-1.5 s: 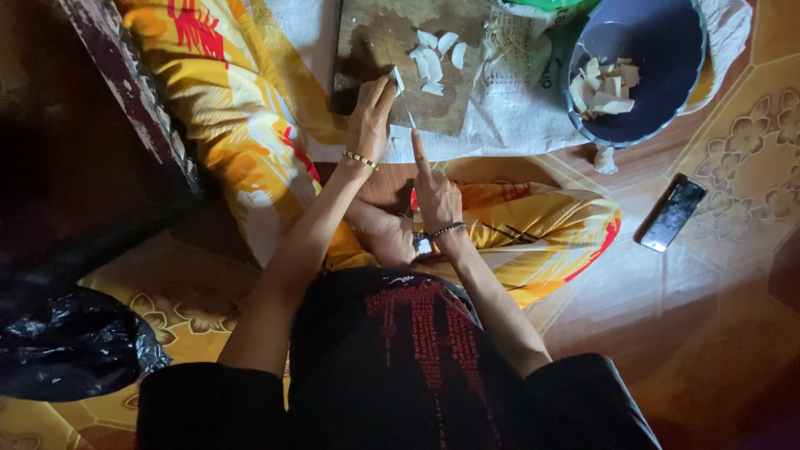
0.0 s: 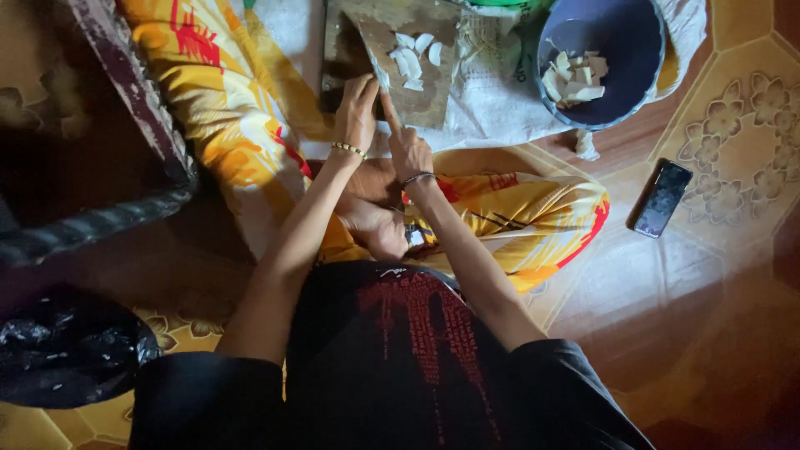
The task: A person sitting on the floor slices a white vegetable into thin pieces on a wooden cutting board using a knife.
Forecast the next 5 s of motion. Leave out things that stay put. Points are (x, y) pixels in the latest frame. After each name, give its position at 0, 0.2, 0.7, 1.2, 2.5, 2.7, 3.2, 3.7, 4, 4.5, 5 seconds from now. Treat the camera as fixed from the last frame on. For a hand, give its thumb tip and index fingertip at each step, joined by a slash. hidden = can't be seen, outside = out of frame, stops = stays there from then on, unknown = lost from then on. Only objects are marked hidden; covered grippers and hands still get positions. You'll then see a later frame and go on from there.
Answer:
kitchen knife with wooden handle: (380, 79) (388, 83) (385, 87) (386, 101) (373, 77) (379, 79) (381, 96) (385, 100) (382, 96) (386, 101) (378, 77)
right hand: (392, 137)/(386, 99) (410, 138)/(399, 102) (407, 151)/(395, 112) (407, 161)/(398, 124) (397, 139)/(385, 99) (403, 142)/(392, 104) (403, 155)/(390, 115) (407, 155)/(398, 120) (403, 156)/(392, 115) (408, 160)/(397, 123) (401, 140)/(386, 102)

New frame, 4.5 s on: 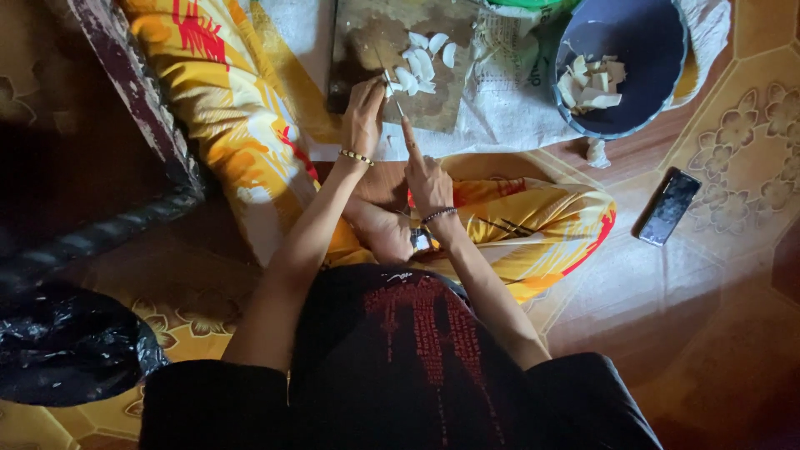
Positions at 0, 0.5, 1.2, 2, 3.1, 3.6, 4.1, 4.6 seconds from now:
kitchen knife with wooden handle: (396, 100) (389, 74) (390, 83) (390, 93) (386, 76) (395, 111) (386, 85) (395, 106)
right hand: (416, 161)/(407, 123) (409, 140)/(396, 100) (411, 151)/(401, 110) (411, 162)/(399, 121) (406, 142)/(400, 103) (414, 172)/(407, 139) (411, 148)/(400, 108) (413, 166)/(403, 125)

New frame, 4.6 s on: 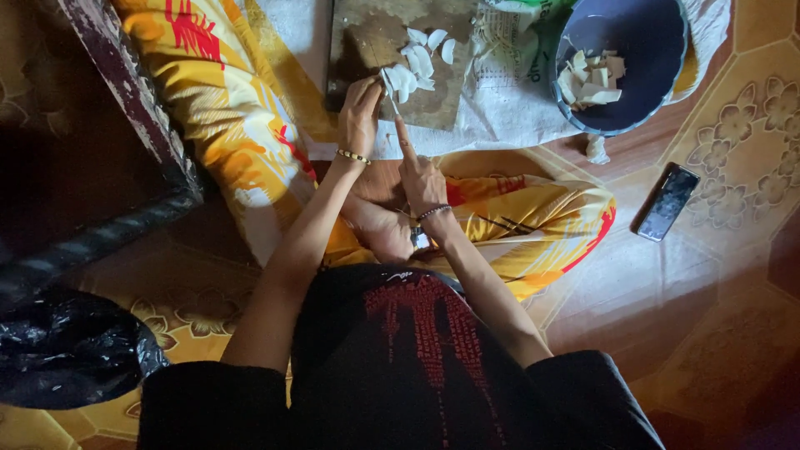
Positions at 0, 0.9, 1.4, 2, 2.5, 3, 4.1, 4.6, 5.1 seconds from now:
kitchen knife with wooden handle: (392, 101) (392, 103) (393, 102) (383, 80) (384, 74) (395, 104) (392, 103) (394, 102) (384, 81)
right hand: (412, 162)/(401, 121) (413, 163)/(401, 123) (414, 162)/(403, 123) (403, 152)/(394, 109) (401, 149)/(393, 110) (411, 165)/(405, 128) (413, 164)/(403, 127) (414, 162)/(405, 125) (420, 139)/(395, 105)

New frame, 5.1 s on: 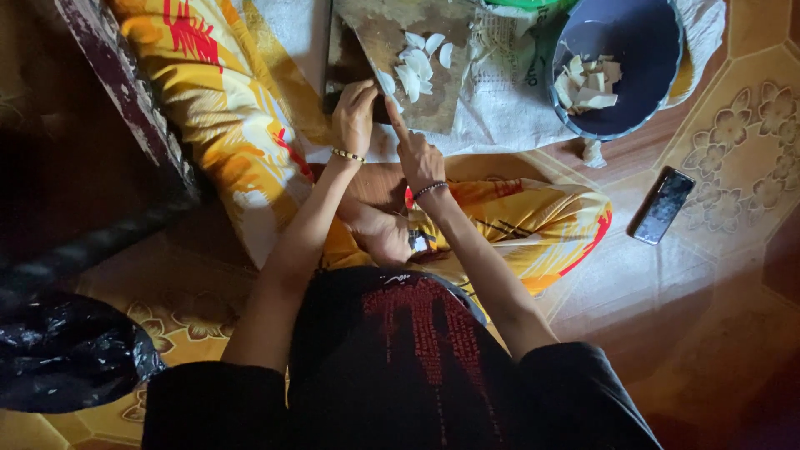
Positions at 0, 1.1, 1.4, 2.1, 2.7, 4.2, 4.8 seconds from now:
kitchen knife with wooden handle: (380, 82) (392, 84) (394, 105) (403, 55) (393, 108) (405, 116) (397, 113)
right hand: (416, 139)/(391, 105) (416, 142)/(406, 104) (417, 164)/(405, 126) (426, 126)/(414, 88) (413, 166)/(406, 133) (418, 177)/(415, 139) (422, 172)/(411, 137)

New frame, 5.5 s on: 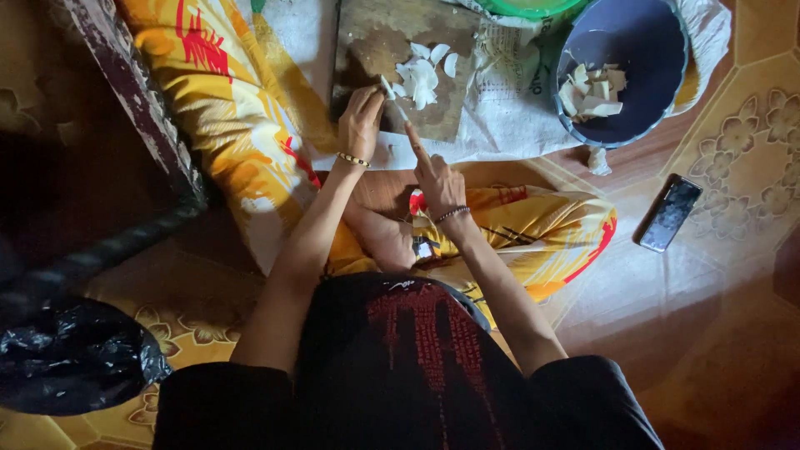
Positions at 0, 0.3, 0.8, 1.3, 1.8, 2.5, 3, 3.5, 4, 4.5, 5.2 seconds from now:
kitchen knife with wooden handle: (399, 109) (398, 113) (386, 86) (396, 111) (390, 87) (380, 83) (395, 112) (382, 86) (398, 103) (398, 114) (386, 92)
right hand: (421, 163)/(411, 126) (417, 170)/(409, 132) (414, 144)/(400, 105) (420, 167)/(407, 130) (411, 146)/(402, 111) (415, 149)/(396, 109) (422, 167)/(405, 132) (414, 140)/(393, 104) (425, 156)/(411, 123) (428, 168)/(410, 136) (417, 154)/(399, 116)

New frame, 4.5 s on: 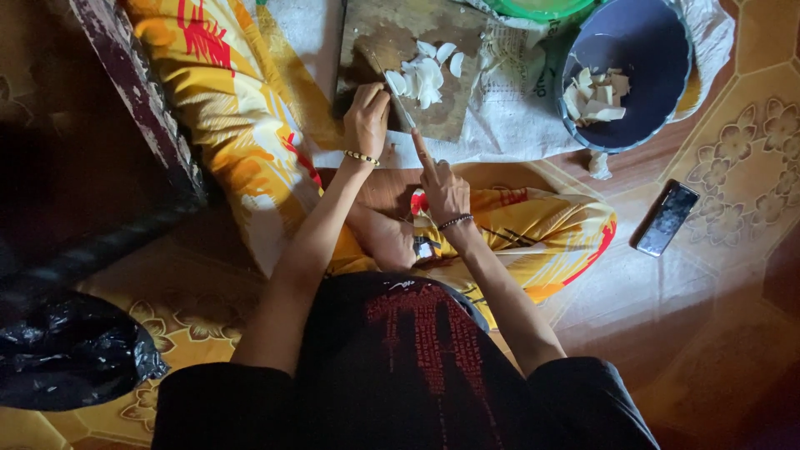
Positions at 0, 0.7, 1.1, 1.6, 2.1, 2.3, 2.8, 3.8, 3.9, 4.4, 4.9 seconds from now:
kitchen knife with wooden handle: (404, 112) (393, 91) (406, 107) (402, 116) (403, 100) (403, 118) (395, 88) (400, 114) (397, 109) (402, 107) (399, 117)
right hand: (433, 168)/(416, 135) (422, 153)/(405, 115) (433, 161)/(419, 128) (428, 170)/(412, 135) (429, 155)/(416, 124) (430, 172)/(413, 138) (425, 149)/(410, 114) (424, 173)/(410, 134) (424, 168)/(408, 129) (421, 163)/(412, 125) (422, 177)/(409, 140)

